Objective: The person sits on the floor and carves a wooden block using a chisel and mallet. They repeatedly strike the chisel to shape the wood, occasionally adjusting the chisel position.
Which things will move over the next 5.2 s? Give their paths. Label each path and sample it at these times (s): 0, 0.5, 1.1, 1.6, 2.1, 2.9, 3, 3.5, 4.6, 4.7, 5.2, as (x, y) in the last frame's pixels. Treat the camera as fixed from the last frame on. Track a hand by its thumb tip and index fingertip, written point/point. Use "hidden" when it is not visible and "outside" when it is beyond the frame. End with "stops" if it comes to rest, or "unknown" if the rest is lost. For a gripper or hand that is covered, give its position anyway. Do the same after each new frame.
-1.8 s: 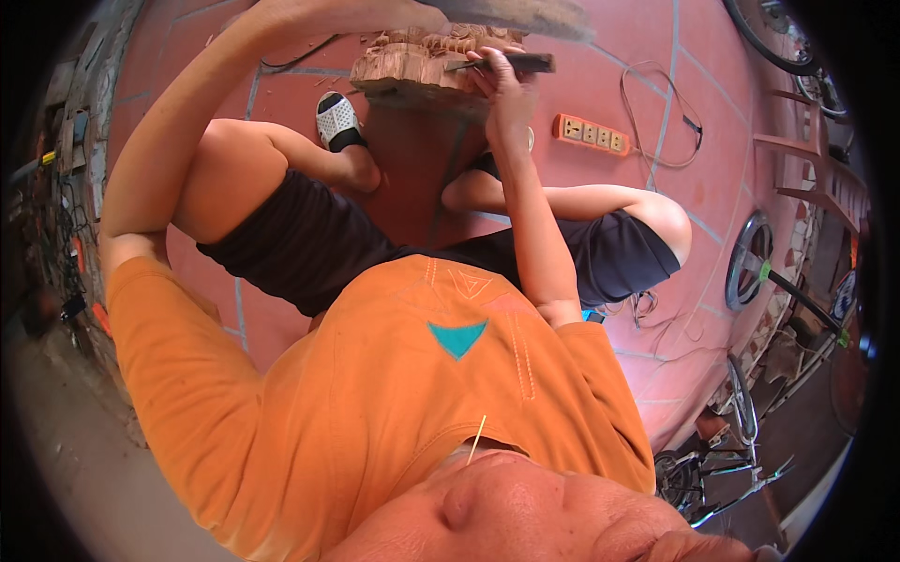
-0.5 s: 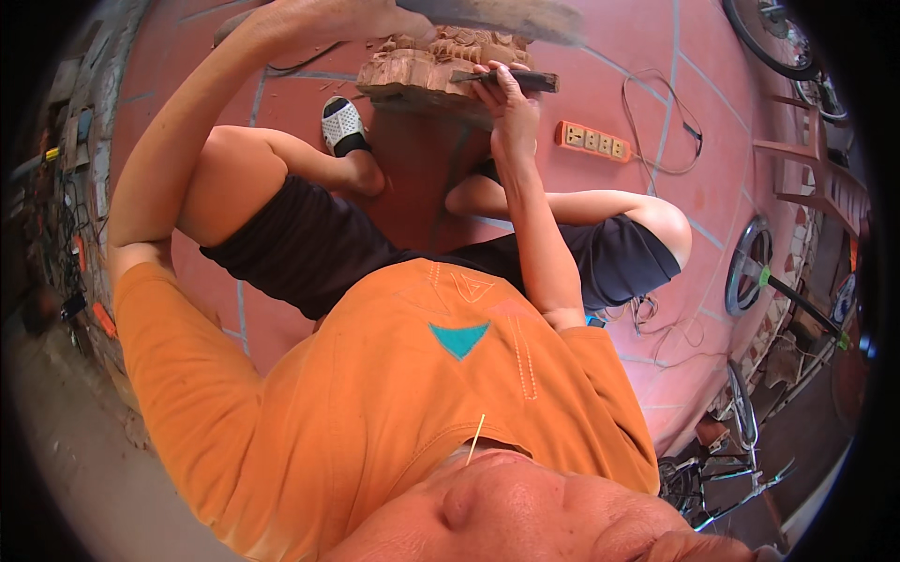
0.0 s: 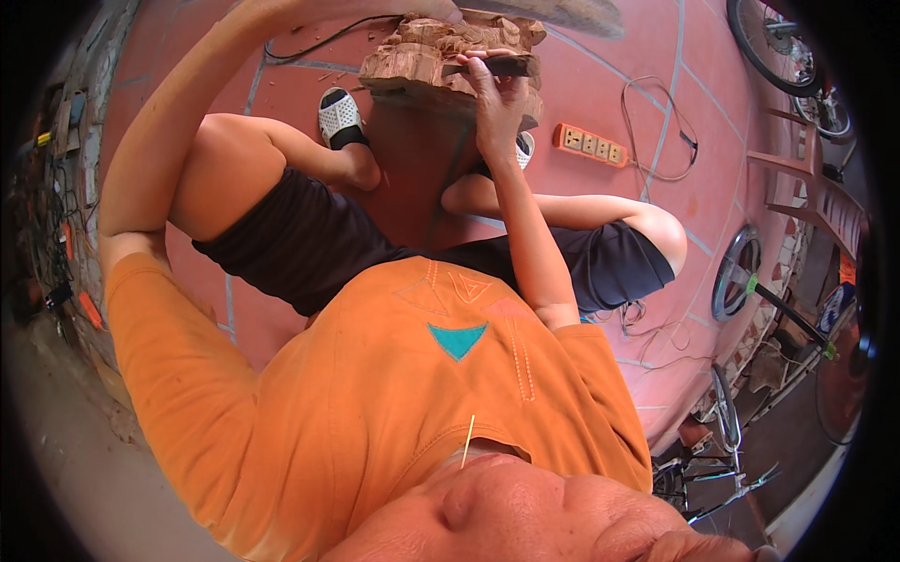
long wooden mallet: (471, 4) (494, 7) (474, 15) outside outside (449, 5) (458, 10) (459, 27) (444, 9) (431, 19) (431, 4)
dark-handled chisel: (491, 66) (487, 66) (487, 63) (477, 86) (483, 74) (487, 78) (486, 81) (486, 82) (486, 60) (472, 60) (486, 57)
left hand: (449, 15)/outside (475, 26)/outside (470, 45)/outside (438, 19)/outside (429, 20)/outside (451, 33)/outside (467, 44)/outside (456, 69)/(496, 22) (444, 35)/outside (434, 35)/outside (432, 28)/outside
right hand: (476, 61)/(483, 55) (473, 59)/(483, 53) (468, 58)/(476, 50) (459, 87)/(464, 79) (458, 76)/(464, 70) (469, 70)/(474, 66) (469, 72)/(475, 68) (467, 74)/(474, 65) (471, 52)/(481, 47) (467, 51)/(476, 45) (474, 51)/(482, 45)

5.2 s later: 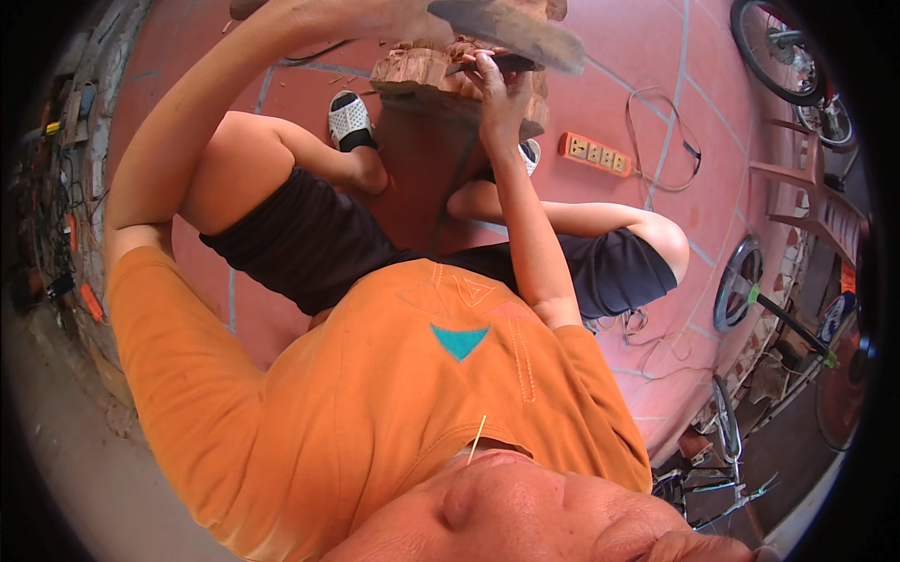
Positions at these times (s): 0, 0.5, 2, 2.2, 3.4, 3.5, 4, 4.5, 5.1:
long wooden mallet: (443, 10) (430, 3) (424, 11) (460, 8) (461, 37) (461, 46) (250, 48) (238, 44) (282, 112)
dark-handled chisel: (494, 63) (495, 61) (488, 64) (487, 67) (497, 85) (500, 84) (513, 70) (488, 6) (440, 7)
left hand: (444, 33)/outside (444, 23)/outside (413, 36)/outside (483, 40)/outside (455, 73)/(459, 28) (446, 77)/(454, 35) outside outside (304, 129)/(297, 98)
right hand: (482, 57)/(490, 52) (489, 54)/(497, 49) (467, 63)/(477, 55) (469, 63)/(479, 55) (479, 75)/(488, 66) (481, 75)/(491, 65) (514, 63)/(524, 56) outside (421, 13)/outside

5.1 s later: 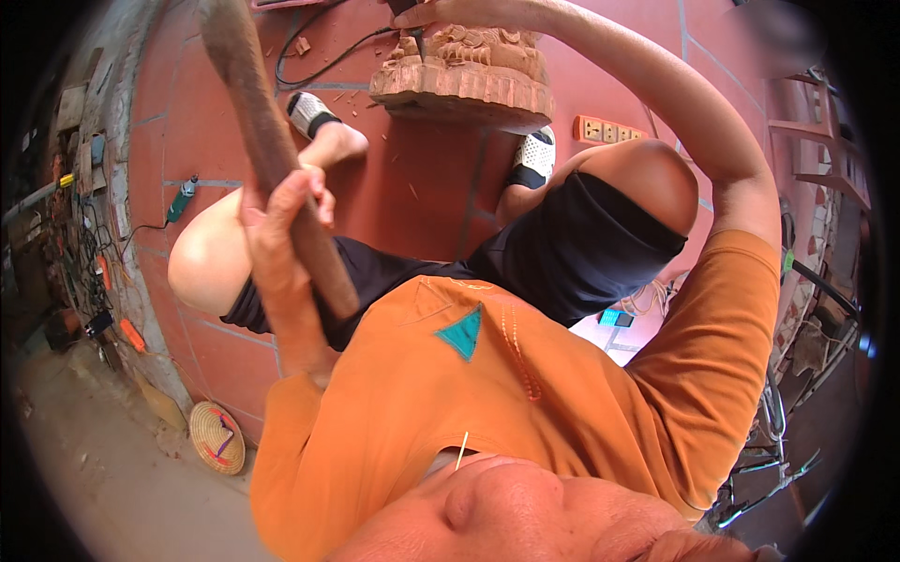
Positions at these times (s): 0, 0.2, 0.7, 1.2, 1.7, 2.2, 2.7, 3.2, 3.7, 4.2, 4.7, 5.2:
long wooden mallet: (276, 157) (322, 139) (345, 137) (344, 140) (341, 139) (324, 137) (327, 136) (331, 134) (277, 135) (317, 138) (341, 141) (319, 140)
dark-handled chisel: (409, 17) (404, 37) (385, 59) (382, 69) (381, 70) (389, 62) (385, 66) (383, 70) (379, 70) (376, 70) (381, 71) (415, 26)
left hand: (299, 171)/(288, 140) (349, 149)/(326, 122) (376, 147)/(354, 126) (375, 153)/(352, 131) (370, 152)/(348, 128) (356, 155)/(329, 128) (360, 154)/(331, 126) (367, 156)/(335, 125) (329, 152)/(297, 131) (337, 150)/(314, 131) (350, 151)/(327, 128) (345, 146)/(331, 127)
right hand: (391, 28)/outside (397, 59)/(385, 30) (396, 81)/(374, 45) (391, 90)/(372, 54) (389, 95)/(370, 53) (400, 84)/(380, 51) (394, 90)/(374, 52) (394, 93)/(373, 55) (391, 91)/(369, 55) (389, 93)/(368, 57) (392, 92)/(370, 56) (419, 50)/(385, 26)

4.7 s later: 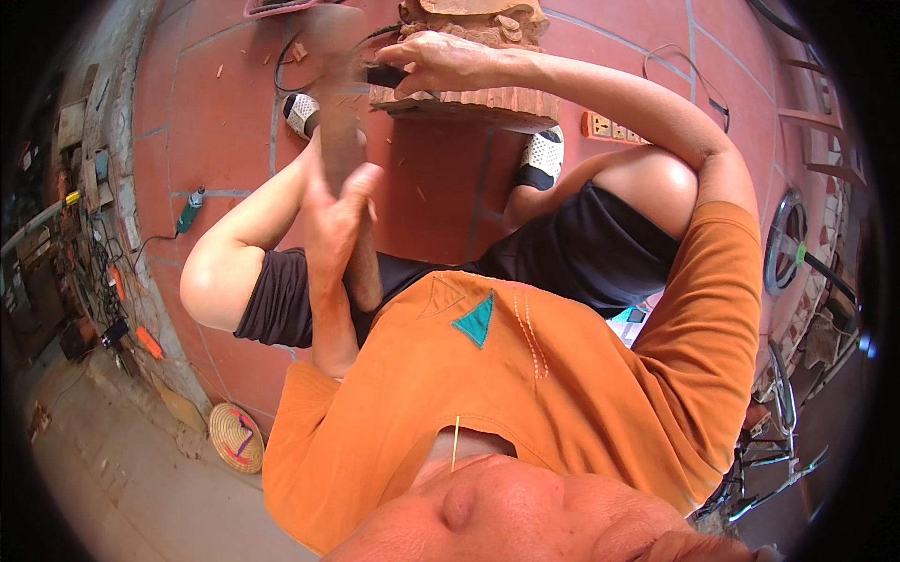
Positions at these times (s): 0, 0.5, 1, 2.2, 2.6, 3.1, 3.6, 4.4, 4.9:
long wooden mallet: (345, 155) (321, 154) (333, 149) (321, 146) (346, 144) (343, 139) (342, 139) (334, 133) (321, 132)
dark-handled chisel: (384, 76) (416, 29) (402, 51) (395, 60) (415, 56) (414, 40) (411, 45) stops
left hand: (353, 165)/(330, 140) (347, 161)/(334, 140) (363, 161)/(345, 134) (359, 161)/(322, 122) (371, 153)/(358, 129) (374, 154)/(354, 129) (374, 153)/(352, 129) (369, 144)/(336, 113) (356, 136)/(323, 104)
right hand: (396, 97)/(372, 59) (422, 54)/(385, 29) (405, 78)/(383, 42) (407, 85)/(380, 46) (418, 81)/(396, 52) (410, 67)/(398, 40) (412, 69)/(394, 44) (407, 75)/(385, 47) (410, 72)/(395, 44)

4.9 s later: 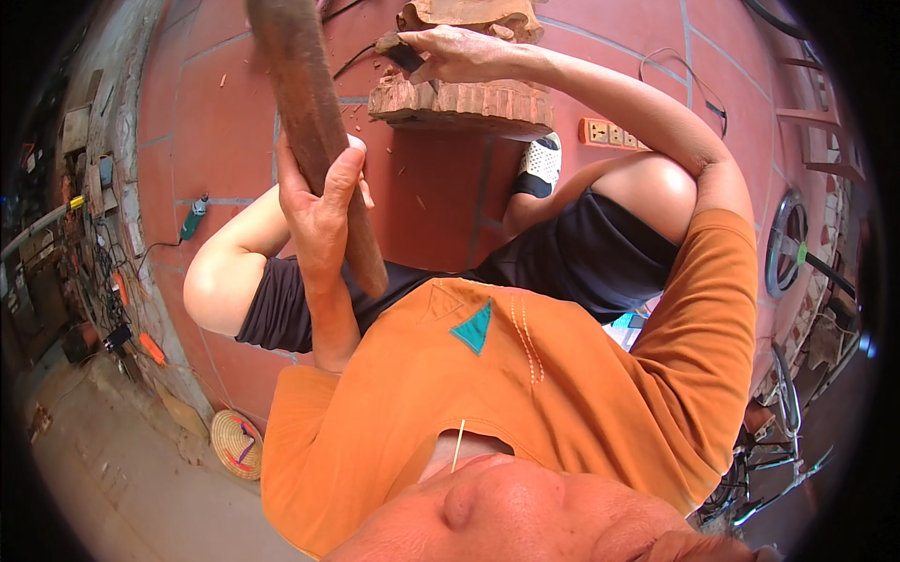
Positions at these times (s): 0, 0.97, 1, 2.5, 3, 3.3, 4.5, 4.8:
long wooden mallet: (321, 142) (183, 160) (181, 150) (320, 104) (347, 77) (387, 39) (394, 57) (391, 61)
dark-handled chisel: (404, 56) (478, 34) (481, 29) (482, 82) (481, 83) (476, 72) (457, 72) (455, 75)
left hand: (353, 146)/(322, 115) (216, 147)/(212, 101) (204, 121)/(203, 74) (353, 43)/(390, 20) (391, 40)/outside (417, 57)/outside (415, 87)/(429, 31) (411, 84)/(421, 27)
right hand: (407, 83)/(393, 55) (476, 63)/(462, 45) (472, 59)/(458, 41) (452, 85)/(476, 67) (457, 84)/(476, 67) (454, 75)/(472, 61) (431, 70)/(449, 57) (429, 72)/(448, 58)

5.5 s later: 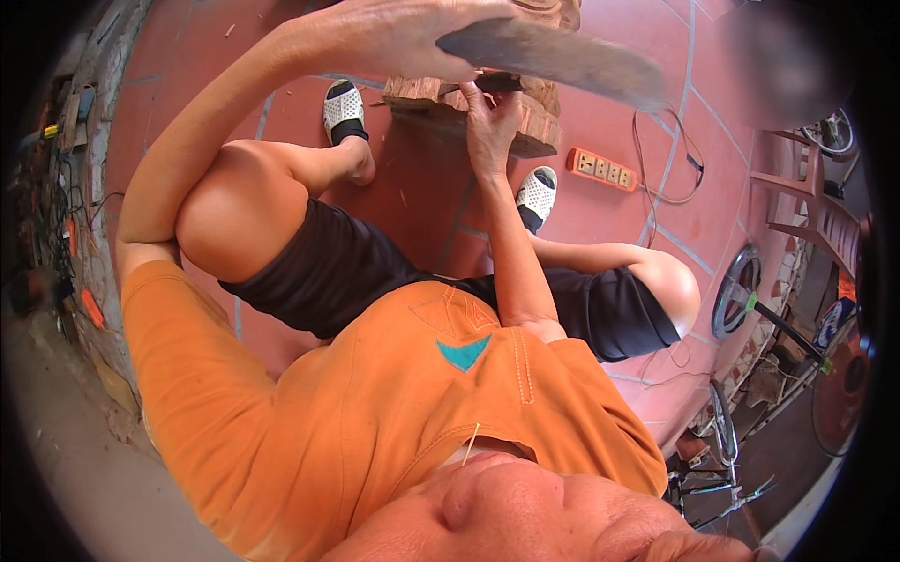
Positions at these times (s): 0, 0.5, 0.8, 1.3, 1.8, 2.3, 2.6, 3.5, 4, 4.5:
long wooden mallet: (461, 41) (435, 59) (435, 30) (425, 30) (435, 41) (436, 37) (442, 18) (426, 40) (428, 28) (419, 53)
dark-handled chisel: (485, 84) (479, 90) (486, 84) (494, 81) (484, 75) (483, 74) (503, 80) (486, 80) (491, 90) (485, 96)
left hand: (473, 85)/(492, 26) (453, 90)/(470, 41) (439, 66)/(467, 9) (428, 61)/(459, 5) (454, 67)/(471, 17) (443, 69)/(463, 18) (450, 50)/outside (432, 72)/(467, 20) (443, 63)/(481, 4) (441, 91)/(473, 39)
right hand: (464, 80)/(481, 71) (461, 79)/(477, 71) (465, 81)/(482, 74) (481, 74)/(497, 69) (462, 72)/(482, 65) (464, 70)/(480, 67) (487, 72)/(502, 69) (469, 74)/(484, 67) (478, 82)/(492, 77) (465, 88)/(484, 80)

